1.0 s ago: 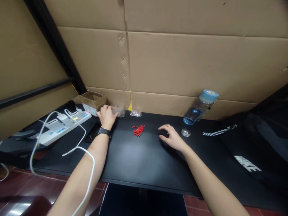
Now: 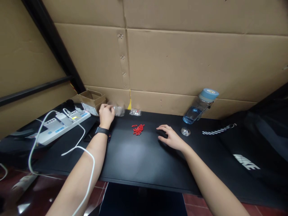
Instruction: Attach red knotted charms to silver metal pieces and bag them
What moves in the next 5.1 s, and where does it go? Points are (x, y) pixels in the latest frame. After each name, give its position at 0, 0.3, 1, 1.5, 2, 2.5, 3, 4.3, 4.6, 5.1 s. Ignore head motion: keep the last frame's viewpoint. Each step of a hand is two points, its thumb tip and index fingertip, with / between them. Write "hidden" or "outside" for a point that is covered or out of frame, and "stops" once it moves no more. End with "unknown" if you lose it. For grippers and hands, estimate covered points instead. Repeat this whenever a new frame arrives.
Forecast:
small clear plastic bag: hidden hidden (109, 103) (131, 112) (153, 121) stops
silver metal disc: (185, 131) (185, 131) (185, 131) (185, 131) (186, 131) (185, 130) (163, 126) (156, 129) stops
red knotted charm: hidden hidden hidden hidden hidden hidden (139, 121) (154, 130) stops
left hand: (112, 108)/(113, 107) (110, 109)/(114, 107) (109, 109)/(106, 95) (148, 127)/(161, 118) (134, 121)/(138, 120) (135, 125)/(134, 125) (138, 120)/(138, 122) (155, 130)/(155, 131) stops
right hand: (160, 137)/(156, 130) (160, 137)/(156, 130) (160, 136)/(157, 129) (186, 125)/(184, 120) (184, 133)/(182, 126) (185, 132)/(183, 125) (162, 132)/(162, 123) (156, 137)/(159, 126) (155, 137)/(159, 126) (159, 133)/(158, 133)

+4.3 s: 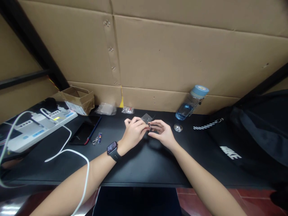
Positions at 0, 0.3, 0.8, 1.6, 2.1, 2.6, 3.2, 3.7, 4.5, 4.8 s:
silver metal disc: (149, 127) (149, 127) (150, 128) (152, 132) (153, 131) (150, 131) (159, 131) stops
silver metal disc: (178, 128) (178, 128) (178, 128) (178, 128) (178, 128) (178, 128) (178, 127) (178, 127) (175, 120) (166, 123)
red knotted charm: (148, 128) (147, 128) (149, 128) (150, 132) (150, 130) (153, 131) (161, 129) stops
left hand: (148, 128)/(149, 129) (148, 127)/(148, 130) (149, 128)/(149, 130) (149, 132)/(148, 134) (153, 136)/(153, 126) (150, 136)/(149, 127) (144, 128)/(145, 126) (132, 124)/(132, 124) (133, 123)/(133, 125) (134, 124)/(134, 121)
right hand: (149, 135)/(152, 123) (149, 135)/(153, 124) (153, 131)/(152, 131) (153, 134)/(152, 136) (154, 131)/(154, 134) (156, 134)/(157, 136) (164, 129)/(165, 132) (176, 129)/(175, 124) (174, 123)/(173, 117) (165, 128)/(163, 119)

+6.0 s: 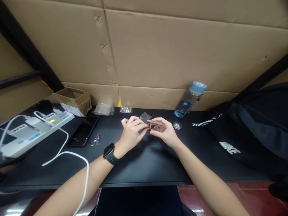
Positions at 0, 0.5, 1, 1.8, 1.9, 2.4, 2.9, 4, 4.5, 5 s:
silver metal disc: (158, 130) (158, 130) (158, 130) (158, 130) (158, 130) hidden hidden (157, 129) (154, 127) (153, 124)
silver metal disc: (149, 126) (149, 125) (150, 126) (149, 126) (149, 126) (149, 129) (148, 134) (147, 139) (146, 133) (146, 126)
red knotted charm: (148, 127) (148, 127) (148, 127) (145, 126) (146, 127) (147, 128) (151, 135) (148, 136) (146, 131) (143, 124)
left hand: (147, 127)/(148, 128) (147, 127)/(147, 129) (148, 128)/(148, 128) (146, 127)/(147, 127) (146, 127)/(147, 127) (147, 128)/(148, 130) (143, 127)/(144, 125) (150, 137)/(148, 136) (147, 130)/(147, 131) (145, 125)/(145, 126)
right hand: (151, 134)/(153, 121) (150, 133)/(152, 123) (151, 134)/(153, 123) (148, 135)/(150, 124) (149, 135)/(150, 126) (151, 131)/(149, 133) (151, 134)/(152, 136) (158, 128)/(156, 122) (157, 127)/(156, 128) (156, 124)/(155, 124)

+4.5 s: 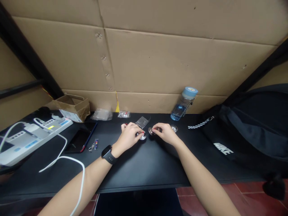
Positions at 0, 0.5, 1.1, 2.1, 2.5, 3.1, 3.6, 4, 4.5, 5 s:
small clear plastic bag: (142, 122) (142, 122) (142, 122) (142, 122) (142, 122) (144, 122) (147, 128) stops
silver metal disc: (151, 131) (149, 128) (147, 128) (145, 135) (146, 134) (154, 126) (158, 130) (158, 132) (157, 134) (152, 134)
silver metal disc: (143, 136) (143, 129) (145, 128) (144, 135) (144, 135) (153, 126) (158, 130) (157, 132) (156, 134) (151, 134)
red knotted charm: (153, 130) (152, 128) (150, 128) (148, 135) (149, 134) (158, 126) (161, 129) (160, 131) (158, 133) (154, 132)
red knotted charm: (143, 135) (140, 128) (143, 127) (142, 135) (142, 135) hidden hidden hidden hidden hidden
left hand: (144, 133)/(144, 134) (142, 129)/(142, 130) (142, 128)/(143, 130) (143, 134)/(143, 136) (144, 135)/(143, 137) (148, 134)/(149, 126) (152, 141)/(154, 135) (151, 143)/(155, 137) (150, 143)/(153, 138) (149, 145)/(154, 141)
right hand: (153, 130)/(152, 131) (153, 127)/(151, 127) (150, 128)/(150, 128) (145, 143)/(143, 131) (145, 142)/(144, 132) (155, 132)/(153, 124) (159, 133)/(157, 128) (158, 136)/(156, 131) (158, 138)/(156, 133) (155, 137)/(153, 134)

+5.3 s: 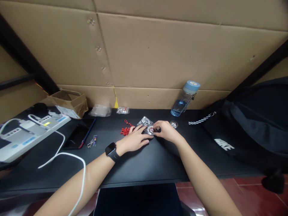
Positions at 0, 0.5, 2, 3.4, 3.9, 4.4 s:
silver metal disc: (151, 130) (150, 129) (148, 126) (145, 125) stops
right hand: (154, 133)/(152, 130) (154, 132)/(150, 128) (150, 129)/(150, 126) (149, 128)/(146, 127) stops

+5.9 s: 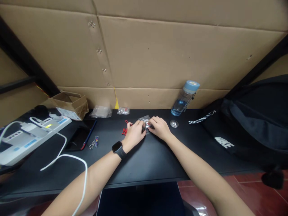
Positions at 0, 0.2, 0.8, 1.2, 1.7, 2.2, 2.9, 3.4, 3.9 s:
small clear plastic bag: (145, 122) (145, 122) (147, 123) (149, 126) stops
red knotted charm: hidden hidden hidden (147, 122) (147, 122) (147, 122) (152, 127) hidden hidden
left hand: (145, 130)/(144, 128) (145, 131)/(145, 127) (148, 132)/(148, 129) (196, 191)/(195, 175) outside (140, 132)/(144, 128) (145, 128)/(146, 131) (144, 128)/(144, 127) (150, 131)/(149, 127)
right hand: (149, 126)/(150, 125) (149, 125)/(149, 123) (150, 124)/(149, 119) (163, 96)/(161, 94) (160, 86)/(159, 84) (158, 127)/(153, 122) (157, 124)/(157, 128) (155, 126)/(151, 121) (153, 127)/(150, 122)

